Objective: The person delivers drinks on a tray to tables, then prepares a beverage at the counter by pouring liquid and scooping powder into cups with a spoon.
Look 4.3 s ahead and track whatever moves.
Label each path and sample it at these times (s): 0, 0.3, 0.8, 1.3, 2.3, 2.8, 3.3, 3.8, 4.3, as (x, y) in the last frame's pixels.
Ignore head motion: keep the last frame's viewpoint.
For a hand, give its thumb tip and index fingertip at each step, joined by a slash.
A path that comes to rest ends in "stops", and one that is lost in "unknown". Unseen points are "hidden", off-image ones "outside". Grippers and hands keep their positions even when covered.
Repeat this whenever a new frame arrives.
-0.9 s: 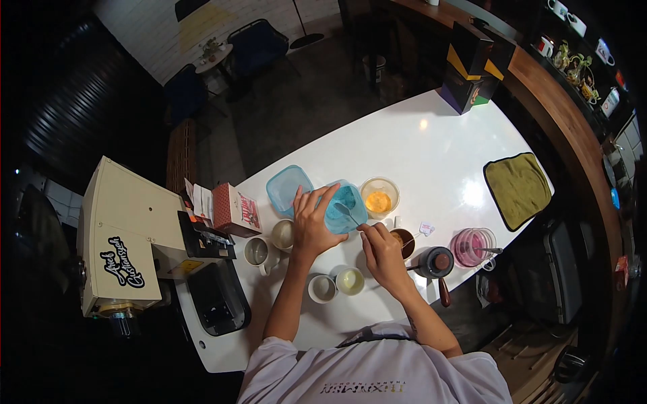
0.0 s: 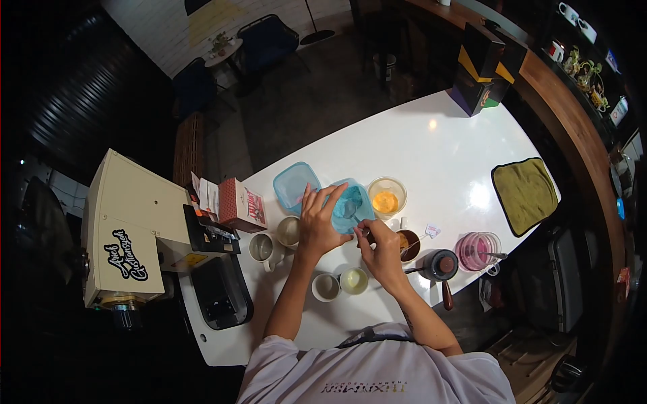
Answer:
blue plastic powder container: (349, 205) (349, 205) (348, 207) (345, 206) (346, 206) (349, 205) (346, 208) (339, 231) (338, 237)
long metal spoon: (359, 224) (359, 222) (359, 224) (354, 221) (359, 217) (386, 225) (423, 251) (402, 280) (389, 288)
left hand: (355, 229)/(348, 185) (358, 227)/(347, 185) (354, 227)/(346, 185) (353, 222)/(344, 185) (355, 224)/(346, 184) (349, 225)/(341, 181) (343, 230)/(335, 186) (341, 251)/(325, 209) (343, 257)/(319, 212)
right hand: (357, 232)/(361, 227) (356, 229)/(360, 223) (356, 231)/(360, 226) (353, 223)/(356, 220) (359, 214)/(360, 212) (399, 235)/(396, 230) (453, 254)/(441, 250) (428, 281)/(418, 280) (413, 296)/(404, 293)

